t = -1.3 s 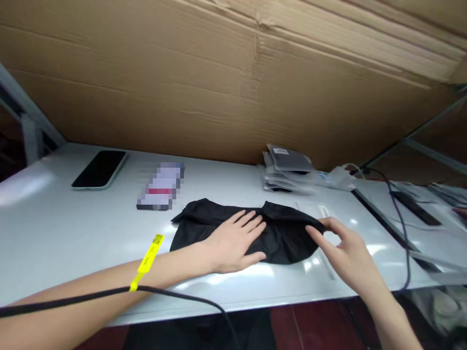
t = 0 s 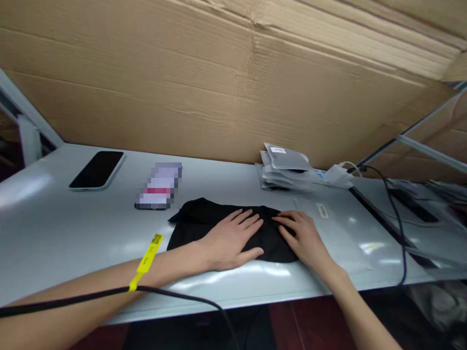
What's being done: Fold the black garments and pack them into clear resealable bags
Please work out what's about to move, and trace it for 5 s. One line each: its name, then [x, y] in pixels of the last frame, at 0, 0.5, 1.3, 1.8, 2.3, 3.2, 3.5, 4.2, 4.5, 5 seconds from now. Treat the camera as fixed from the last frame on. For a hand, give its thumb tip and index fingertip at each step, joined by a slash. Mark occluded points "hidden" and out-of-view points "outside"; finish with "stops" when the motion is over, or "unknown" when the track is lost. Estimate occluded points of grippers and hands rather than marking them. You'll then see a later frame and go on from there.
black garment: [242, 233] [241, 233] [239, 232] [239, 232] [240, 233] [241, 233] [240, 232] [248, 232] [246, 231] [226, 228]
left hand: [263, 252]/[262, 223] [271, 230]/[267, 224] [270, 227]/[268, 224] [270, 224]/[268, 225] [273, 228]/[273, 227] [282, 233]/[275, 227] [279, 223]/[275, 225] [258, 237]/[264, 219] [243, 255]/[250, 229] [231, 233]/[233, 238]
right hand: [280, 226]/[271, 222] [283, 220]/[276, 219] [282, 222]/[278, 221] [283, 218]/[279, 219] [283, 222]/[275, 227] [289, 225]/[287, 221] [301, 226]/[301, 222] [304, 232]/[314, 240] [305, 218]/[309, 220] [244, 229]/[238, 228]

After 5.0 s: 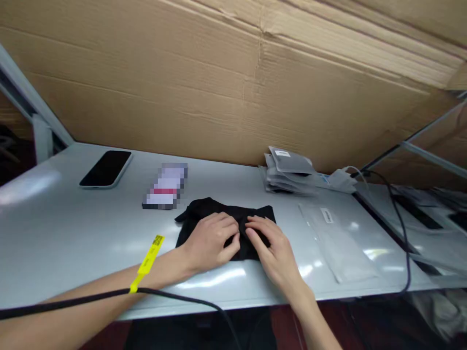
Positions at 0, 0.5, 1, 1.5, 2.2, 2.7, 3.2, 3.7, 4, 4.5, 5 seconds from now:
black garment: [232, 228] [234, 232] [234, 231] [232, 232] [237, 232] [236, 231] [223, 233] [222, 231] [224, 228] [226, 227] [228, 233]
left hand: [237, 234]/[238, 239] [245, 246]/[251, 236] [236, 232]/[245, 222] [231, 241]/[237, 226] [239, 240]/[247, 227] [216, 217]/[218, 225] [218, 218]/[205, 210] unknown
right hand: [250, 230]/[244, 229] [273, 237]/[275, 226] [266, 234]/[276, 218] [251, 230]/[250, 230] [268, 232]/[276, 219] [258, 224]/[256, 212] [240, 237]/[238, 228] [243, 236]/[244, 223] [244, 228]/[254, 211] [236, 221]/[226, 215] [239, 222]/[234, 213]

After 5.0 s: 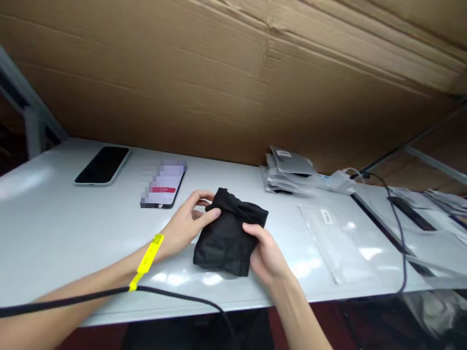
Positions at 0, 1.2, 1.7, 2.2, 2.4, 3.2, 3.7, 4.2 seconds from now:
black garment: [230, 234] [226, 269] [217, 271] [211, 280] [209, 283] [218, 272] [221, 277] [222, 276]
clear resealable bag: [336, 245] [292, 253] [258, 245] [250, 250] [255, 240] [252, 238] [252, 240] [252, 236]
left hand: [222, 207]/[220, 199] [235, 231]/[242, 237] [237, 243]/[243, 245] unknown
right hand: [241, 223]/[235, 213] [280, 249]/[283, 258] [256, 249]/[254, 258] [240, 254]/[239, 269] [237, 259]/[235, 274] [261, 290]/[257, 280] [260, 277]/[259, 279] [258, 265]/[259, 262]

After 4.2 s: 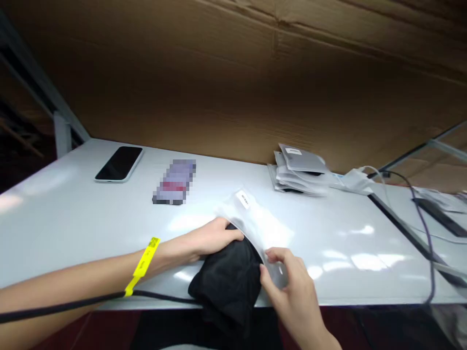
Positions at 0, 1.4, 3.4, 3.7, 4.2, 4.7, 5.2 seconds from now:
black garment: [230, 272] [238, 249] [256, 233] [255, 228] [260, 227] [258, 221] [245, 189]
clear resealable bag: [260, 233] [261, 235] [257, 238] [257, 233] [260, 232] [257, 226] [247, 194]
left hand: [246, 236]/[254, 228] [251, 211]/[249, 218] [273, 237]/[275, 240] [253, 256]/[254, 261] [239, 238]/[255, 235] [248, 234]/[246, 240] [236, 200]/[239, 207]
right hand: [266, 264]/[268, 261] [255, 262]/[251, 267] [270, 287]/[258, 291] [288, 277]/[279, 275] [280, 265]/[280, 260] [275, 259]/[275, 257] [285, 256]/[283, 249]

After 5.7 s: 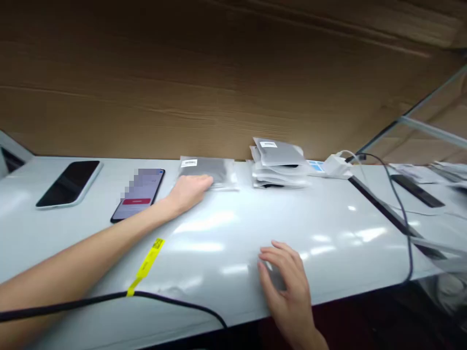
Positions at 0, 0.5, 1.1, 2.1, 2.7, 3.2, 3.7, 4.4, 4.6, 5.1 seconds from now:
black garment: [279, 154] [279, 154] [255, 222] [230, 237] [221, 243] [211, 227] [221, 231] [258, 233] [233, 239] [216, 237]
clear resealable bag: [279, 153] [280, 152] [261, 238] [229, 251] [261, 251] [327, 252] stops
left hand: [199, 186]/[206, 190] [211, 191]/[207, 197] [220, 227]/[223, 231] [222, 231]/[211, 204] [209, 232]/[209, 206] [202, 214]/[193, 199] [207, 215]/[202, 214] [219, 254]/[223, 250] [201, 252]/[197, 254] [172, 254]/[171, 255]
right hand: [264, 264]/[259, 261] [301, 172]/[301, 161] [247, 211]/[253, 221] [260, 242]/[254, 225] [291, 242]/[285, 221] [355, 240]/[348, 227] [226, 256]/[217, 227] [296, 251]/[302, 226] [283, 245]/[277, 232] [260, 226]/[253, 209]

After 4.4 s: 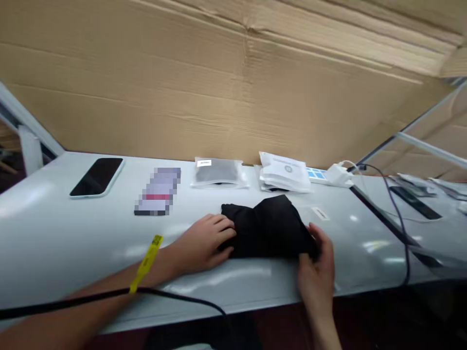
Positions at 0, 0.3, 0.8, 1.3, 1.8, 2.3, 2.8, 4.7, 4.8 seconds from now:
black garment: [266, 229] [245, 233] [228, 232] [231, 229] [233, 228] [227, 245] [224, 244] [232, 227] [233, 226]
left hand: [231, 247]/[234, 243] [215, 244]/[211, 246] [189, 244]/[187, 245] [183, 242]/[189, 231] [187, 232]/[190, 233] [171, 280]/[169, 281] [188, 221]/[186, 225] [205, 235]/[215, 224] [226, 248]/[235, 231]
right hand: [300, 248]/[306, 226] [290, 240]/[284, 228] [267, 224]/[261, 209] [289, 223]/[282, 216] [265, 238]/[263, 222] [279, 274]/[271, 264] [284, 222]/[280, 223] [270, 215]/[268, 209] [286, 211]/[283, 205]

